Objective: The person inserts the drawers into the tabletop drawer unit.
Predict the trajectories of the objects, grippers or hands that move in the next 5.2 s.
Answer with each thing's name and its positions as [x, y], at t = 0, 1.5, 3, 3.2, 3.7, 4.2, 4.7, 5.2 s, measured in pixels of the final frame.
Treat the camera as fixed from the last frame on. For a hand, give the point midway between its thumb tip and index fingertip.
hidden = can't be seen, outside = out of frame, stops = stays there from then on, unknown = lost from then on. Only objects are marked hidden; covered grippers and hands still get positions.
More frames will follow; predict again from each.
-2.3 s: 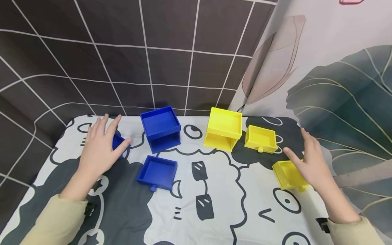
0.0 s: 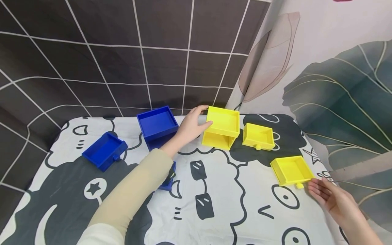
yellow drawer with knob: [292, 171] [293, 171] [283, 158] [276, 155] [258, 151] [241, 149] [226, 149] [223, 147]
right hand: [322, 180] [300, 186] [290, 173] [283, 170] [264, 166] [246, 163] [231, 163] [226, 160]

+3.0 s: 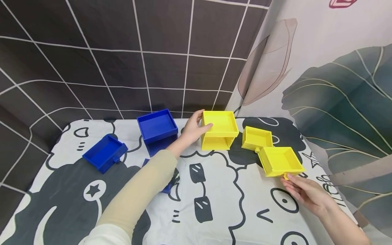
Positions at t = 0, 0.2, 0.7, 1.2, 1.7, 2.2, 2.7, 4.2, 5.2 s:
yellow drawer with knob: [281, 161] [274, 158] [256, 154] [239, 152] [225, 151] [221, 149] [222, 148] [220, 138] [220, 138]
right hand: [289, 176] [282, 173] [263, 168] [245, 166] [230, 165] [224, 162] [225, 161] [223, 141] [237, 150]

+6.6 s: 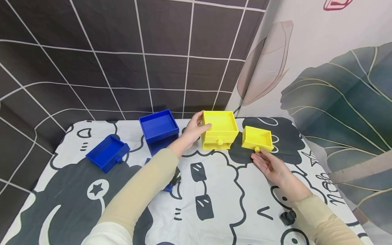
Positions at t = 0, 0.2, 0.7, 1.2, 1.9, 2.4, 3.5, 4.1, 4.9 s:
yellow drawer with knob: [257, 139] [257, 139] [257, 138] [257, 139] [257, 139] [257, 143] [248, 159] [237, 163] [221, 158]
right hand: [262, 150] [262, 150] [261, 147] [257, 148] [259, 148] [259, 153] [251, 172] [239, 176] [225, 170]

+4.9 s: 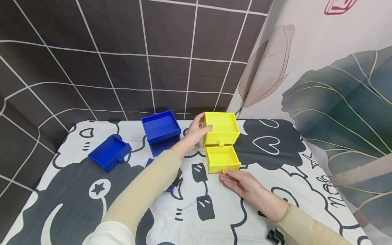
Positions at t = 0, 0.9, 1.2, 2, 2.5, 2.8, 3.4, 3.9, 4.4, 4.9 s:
yellow drawer with knob: [222, 159] [222, 154] [221, 153] [220, 149] [219, 146] stops
right hand: [226, 171] [225, 166] [223, 164] [222, 153] [221, 148] [221, 150] [217, 152] [214, 144] [206, 128] [195, 118]

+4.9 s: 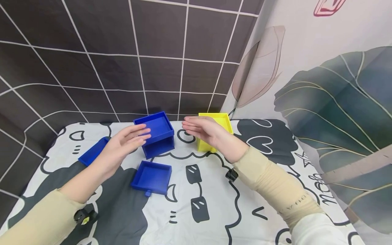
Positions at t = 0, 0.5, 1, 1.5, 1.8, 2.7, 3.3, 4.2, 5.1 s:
blue drawer with knob: [151, 178] [151, 178] [151, 178] [151, 178] [151, 178] [151, 177] [152, 173] [155, 157] [155, 153]
left hand: [146, 132] [129, 153] [130, 180] [132, 196] [140, 196] [155, 194] [155, 188] [159, 170] [160, 166]
right hand: [188, 119] [173, 117] [169, 119] [166, 117] [164, 116] [171, 119] stops

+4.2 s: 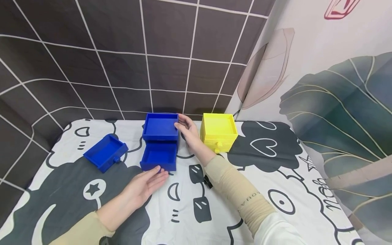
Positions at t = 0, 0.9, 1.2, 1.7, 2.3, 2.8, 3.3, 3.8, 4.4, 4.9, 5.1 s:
blue drawer with knob: [159, 156] [159, 152] [160, 150] [160, 147] [161, 144] stops
left hand: [163, 169] [165, 165] [164, 163] [165, 156] [166, 147] [167, 145] [166, 145] [165, 146] [144, 157] [128, 160] [125, 160]

